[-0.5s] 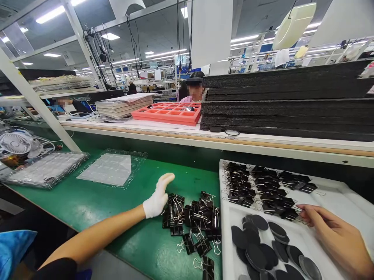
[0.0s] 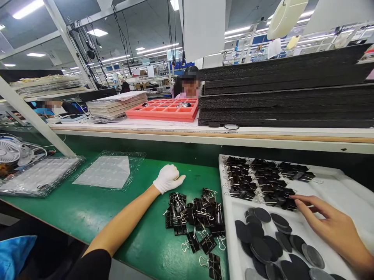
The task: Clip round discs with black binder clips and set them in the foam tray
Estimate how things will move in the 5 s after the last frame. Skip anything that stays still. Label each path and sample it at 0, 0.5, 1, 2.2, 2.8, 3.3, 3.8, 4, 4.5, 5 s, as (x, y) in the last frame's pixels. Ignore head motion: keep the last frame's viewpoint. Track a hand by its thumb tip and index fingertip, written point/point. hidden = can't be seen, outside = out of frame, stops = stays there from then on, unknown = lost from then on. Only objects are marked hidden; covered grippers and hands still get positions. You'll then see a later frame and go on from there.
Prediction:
round copper-rimmed part: hidden hidden hidden hidden hidden hidden (84, 190) (90, 196) (144, 187) (182, 172)
left hand: (184, 176)/(175, 180) (184, 179)/(174, 185) (180, 171)/(175, 178) (169, 166)/(168, 156) (161, 191)/(163, 181) (109, 205)/(94, 192) (93, 193)/(87, 190) (99, 198)/(95, 197) (152, 189)/(145, 174) (186, 177)/(184, 160)
right hand: (298, 204)/(293, 200) (292, 206)/(288, 198) (287, 206)/(285, 198) (291, 198)/(286, 193) (296, 202)/(289, 196) unknown

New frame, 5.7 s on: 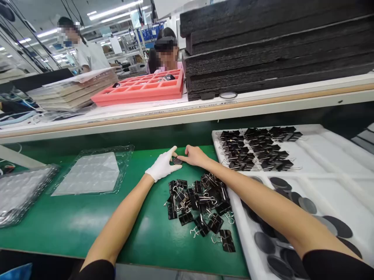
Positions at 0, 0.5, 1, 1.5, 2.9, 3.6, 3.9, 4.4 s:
round copper-rimmed part: (175, 161) (178, 162) (177, 161) (177, 163) (183, 164) (188, 162) (187, 163) (191, 165)
dark round disc: (176, 159) (178, 161) (177, 161) (177, 161) (183, 162) (188, 160) (187, 161) (191, 164)
black binder clip: hidden (206, 174) (200, 160) (189, 155) (196, 161) (197, 161) (195, 160) (189, 159)
left hand: (180, 167)/(177, 148) (181, 166)/(180, 149) (180, 165)/(179, 150) (179, 166)/(179, 150) (185, 168)/(184, 149) (191, 166)/(188, 144) (192, 167)/(194, 148) (194, 173)/(195, 157)
right hand: (177, 159)/(185, 155) (198, 168)/(197, 162) (198, 169)/(199, 164) (183, 156)/(184, 152) (193, 140)/(191, 141) (196, 138)/(194, 139) (193, 135)/(192, 137) (208, 180)/(204, 170)

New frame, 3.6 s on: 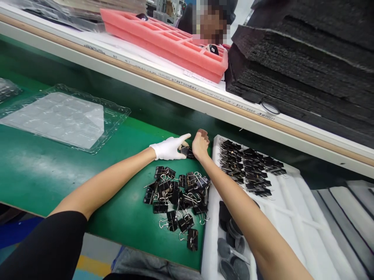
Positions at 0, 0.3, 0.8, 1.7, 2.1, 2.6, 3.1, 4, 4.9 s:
black binder clip: (191, 154) (190, 152) (187, 150) (179, 148) (175, 148) (176, 149) (176, 151) (179, 151) (176, 144)
black binder clip: hidden hidden (201, 181) (197, 157) (190, 156) (193, 156) (191, 156) (191, 156) (190, 148)
left hand: (185, 157)/(192, 134) (186, 158)/(195, 141) (185, 165)/(193, 150) (184, 156)/(187, 148) (177, 157)/(180, 147) (177, 156)/(179, 148) (178, 158)/(177, 151) (183, 159)/(183, 149) (180, 128)/(178, 142)
right hand: (201, 132)/(197, 132) (201, 128)/(198, 129) (197, 177)/(196, 166) (201, 154)/(199, 156) (191, 149)/(194, 151) (190, 132)/(189, 135) (197, 132)/(193, 134) (192, 134)/(191, 135) (188, 151)/(187, 147)

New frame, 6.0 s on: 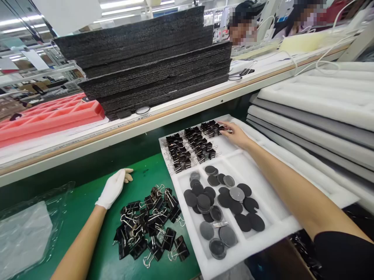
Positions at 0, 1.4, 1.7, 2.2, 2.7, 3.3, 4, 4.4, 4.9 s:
round copper-rimmed part: outside outside outside outside (97, 227) (136, 183) (138, 184) stops
dark round disc: hidden hidden hidden hidden hidden (194, 190) (139, 182) stops
black binder clip: hidden hidden hidden hidden hidden hidden hidden (157, 199) (151, 188)
left hand: (125, 170)/(132, 172) (97, 220)/(107, 217) outside/(42, 270) outside (107, 222)/(102, 216) (142, 185)/(137, 170) (148, 188)/(140, 170) (148, 189)/(141, 172) (145, 189)/(142, 172)
right hand: (220, 131)/(219, 123) (225, 135)/(224, 135) unknown

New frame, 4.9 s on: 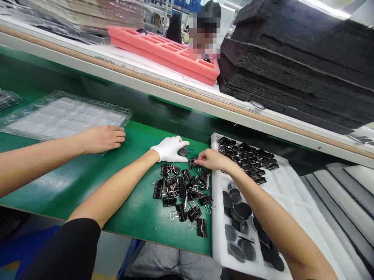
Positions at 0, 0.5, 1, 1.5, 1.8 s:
black binder clip: (193, 163) (190, 157) (192, 154) stops
right hand: (194, 163)/(202, 168) (192, 154)/(197, 159) (193, 139)/(195, 142) (192, 132)/(192, 134) (198, 132)/(195, 133)

